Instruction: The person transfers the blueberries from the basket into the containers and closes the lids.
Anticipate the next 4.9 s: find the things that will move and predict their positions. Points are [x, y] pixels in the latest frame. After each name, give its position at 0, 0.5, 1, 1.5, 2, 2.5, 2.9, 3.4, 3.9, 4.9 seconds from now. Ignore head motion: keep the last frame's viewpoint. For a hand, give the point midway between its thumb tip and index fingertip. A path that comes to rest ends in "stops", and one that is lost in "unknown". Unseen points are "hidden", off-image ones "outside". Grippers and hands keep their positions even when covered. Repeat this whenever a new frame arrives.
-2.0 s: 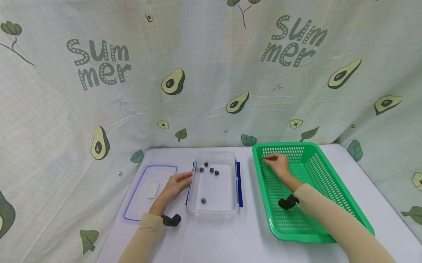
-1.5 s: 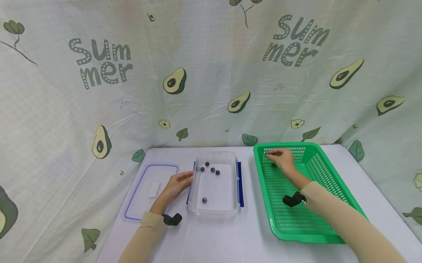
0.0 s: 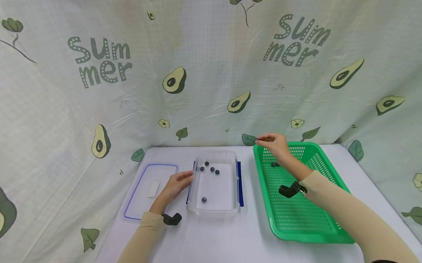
blueberry: [256, 141] [248, 140] [238, 141] [231, 144] [224, 148] [219, 152] [217, 155] [214, 156] [209, 160] [199, 168]
right hand: [259, 141] [251, 140] [241, 142] [233, 144] [227, 149] [221, 153] [219, 156] [216, 157] [211, 161] [200, 169]

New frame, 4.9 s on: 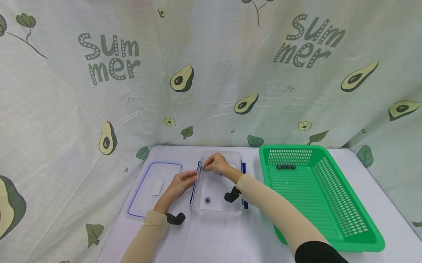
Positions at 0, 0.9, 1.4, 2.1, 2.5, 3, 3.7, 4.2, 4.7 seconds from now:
blueberry: [204, 168] [206, 181] stops
right hand: [205, 169] [208, 164] [219, 152] [262, 146] [284, 150] [301, 159] [300, 166] [298, 168] [301, 165]

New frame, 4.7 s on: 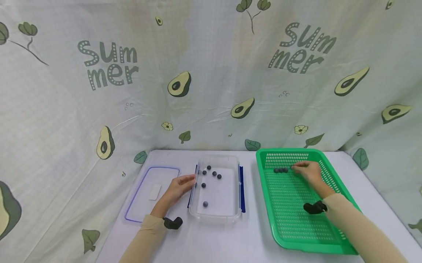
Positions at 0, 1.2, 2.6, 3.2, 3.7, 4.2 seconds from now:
blueberry: [293, 167] [280, 156] [236, 150] [221, 151] [214, 156] [210, 161]
right hand: [297, 168] [284, 156] [238, 150] [223, 151] [214, 157] [211, 161]

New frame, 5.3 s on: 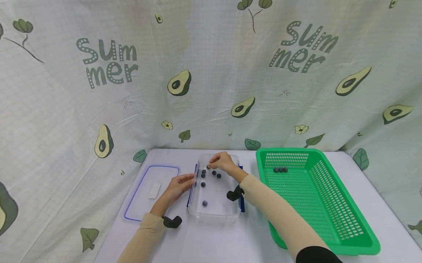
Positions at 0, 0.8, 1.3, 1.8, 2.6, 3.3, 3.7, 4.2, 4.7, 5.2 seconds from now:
blueberry: [286, 169] [286, 169] [286, 169] [286, 169] [286, 169] [286, 169] [285, 170] [286, 170] [289, 169] [286, 160]
right hand: [210, 166] [230, 151] [252, 147] [273, 151] [293, 163] [291, 169] [290, 170] [290, 171] [295, 169] [291, 160]

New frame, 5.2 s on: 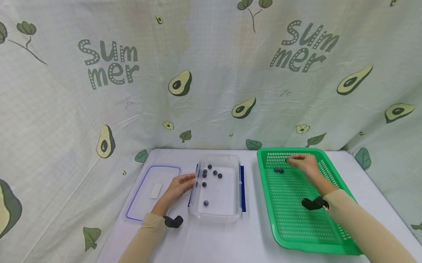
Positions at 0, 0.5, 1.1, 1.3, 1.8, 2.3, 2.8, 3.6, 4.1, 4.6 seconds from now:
blueberry: [287, 160] [274, 152] [261, 147] [254, 146] [236, 148] [219, 153] [210, 159] [217, 168] stops
right hand: [292, 160] [278, 151] [263, 146] [257, 146] [239, 148] [222, 154] [212, 160] [210, 163] [215, 155] [230, 147]

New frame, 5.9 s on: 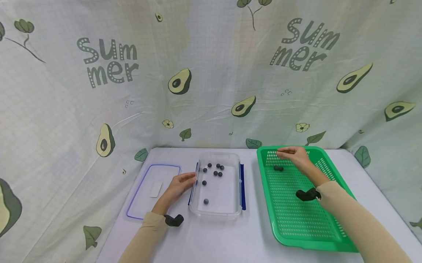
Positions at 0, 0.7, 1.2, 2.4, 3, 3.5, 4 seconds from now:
blueberry: [281, 169] [281, 169] [281, 169] [283, 168] [282, 165] [280, 160] [271, 156]
right hand: [281, 153] [287, 166] [285, 169] [287, 169] [286, 165] [284, 159] [274, 155]

